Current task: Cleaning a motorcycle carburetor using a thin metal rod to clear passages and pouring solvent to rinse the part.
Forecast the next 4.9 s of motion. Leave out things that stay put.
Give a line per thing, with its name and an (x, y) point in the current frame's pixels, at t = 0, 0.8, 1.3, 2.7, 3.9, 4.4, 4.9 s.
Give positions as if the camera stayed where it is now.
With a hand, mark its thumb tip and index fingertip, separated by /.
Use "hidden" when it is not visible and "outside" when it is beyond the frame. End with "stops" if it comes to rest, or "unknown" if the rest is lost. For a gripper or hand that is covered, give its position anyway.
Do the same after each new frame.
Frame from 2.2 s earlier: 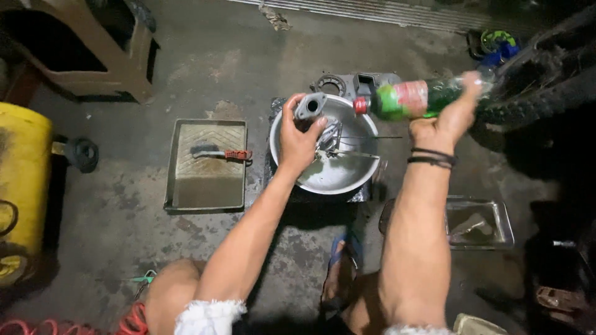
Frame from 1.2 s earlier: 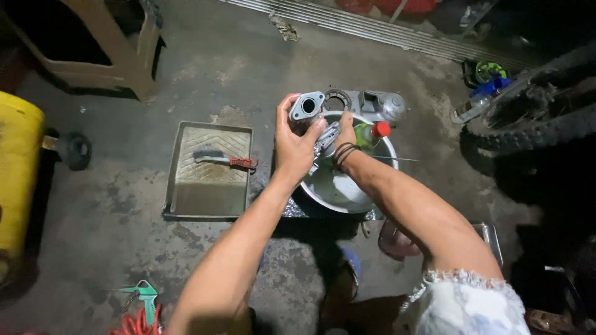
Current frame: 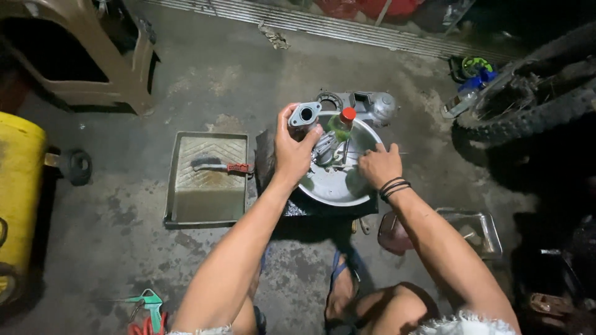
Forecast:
metal carburetor with flanged intake pipe: (312, 133) (323, 148) (324, 152) (329, 150) (331, 148) (332, 149) (329, 144)
white toothbrush: (355, 167) (379, 170) (390, 168) (393, 155) (398, 151) stops
left hand: (320, 129)/(298, 105) (330, 156)/(325, 131) (322, 159)/(336, 142) (341, 164)/(339, 138) (345, 163)/(338, 139) stops
right hand: (366, 163)/(369, 168) (388, 179)/(384, 174) (379, 169)/(379, 167) (403, 148)/(390, 153) (424, 145)/(403, 150) (421, 143)/(399, 148) (410, 145)/(393, 152)

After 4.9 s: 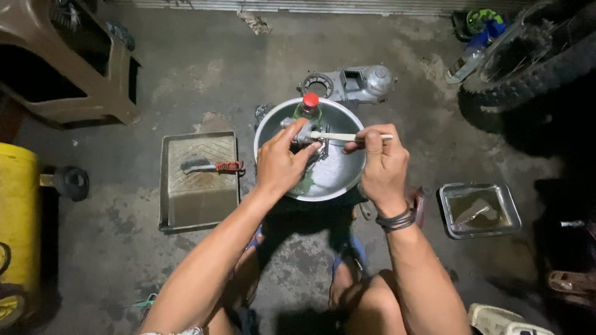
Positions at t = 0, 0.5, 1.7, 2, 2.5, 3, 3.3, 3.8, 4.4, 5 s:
metal carburetor with flanged intake pipe: (302, 134) (300, 138) (309, 144) (309, 147) (309, 148) (304, 150) (306, 165) (309, 195) (298, 228) (300, 245)
white toothbrush: (348, 137) (347, 152) (343, 156) (345, 162) (341, 172) (378, 160) (381, 160) (387, 158) (366, 172) (336, 194)
left hand: (320, 150)/(309, 125) (313, 153)/(307, 127) (307, 163)/(318, 139) (304, 161)/(317, 138) (302, 163)/(316, 142) (311, 165)/(310, 139) (321, 178)/(318, 145) (314, 189)/(321, 160) (309, 220)/(312, 198) (317, 247)/(323, 227)
right hand: (381, 126)/(365, 136) (356, 157)/(357, 154) (366, 166)/(347, 156) (359, 169)/(348, 163) (356, 180)/(346, 171) (391, 178)/(385, 164) (393, 177)/(385, 162) (398, 177)/(405, 167) (383, 178)/(385, 168) (337, 190)/(336, 190)

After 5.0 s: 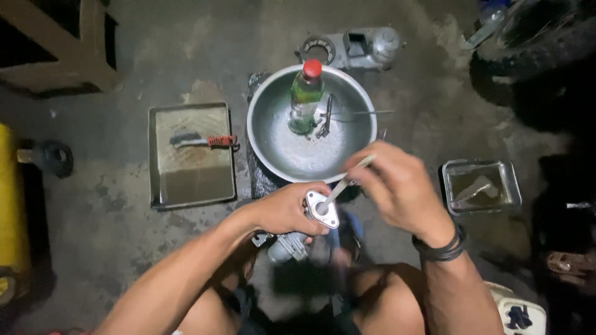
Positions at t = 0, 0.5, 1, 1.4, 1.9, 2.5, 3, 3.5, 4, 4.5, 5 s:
white toothbrush: (346, 181) (347, 169) (353, 166) (346, 176) (342, 177) (351, 177) (351, 180) (351, 175) (398, 162) (348, 195) (378, 180)
left hand: (321, 235)/(328, 212) (325, 220)/(334, 200) (326, 222)/(334, 200) (326, 226)/(336, 198) (323, 224)/(333, 199) (327, 223)/(338, 196) (326, 230)/(338, 210) (318, 227)/(334, 203) (319, 229)/(328, 211) (318, 233)/(332, 210) (319, 226)/(331, 201)
right hand: (348, 177)/(346, 176) (350, 157)/(349, 156) (351, 160)/(352, 158) (365, 152)/(362, 154) (356, 159)/(357, 155) (374, 154)/(373, 153) (359, 164)/(360, 162) (356, 174)/(358, 167) (424, 148)/(418, 150) (350, 187)/(352, 188) (386, 178)/(386, 173)

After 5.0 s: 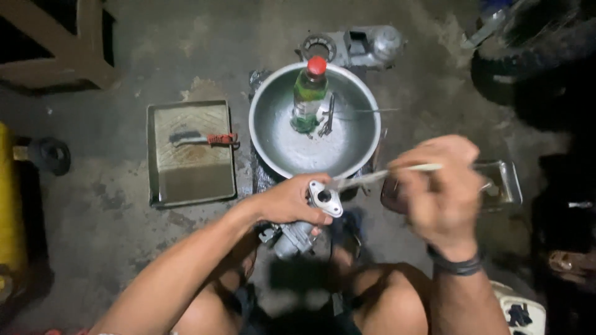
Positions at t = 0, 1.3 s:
white toothbrush: (384, 174) (414, 201)
left hand: (324, 222)/(336, 196) (327, 214)/(335, 183)
right hand: (392, 171)/(392, 167) (354, 211)/(333, 188)

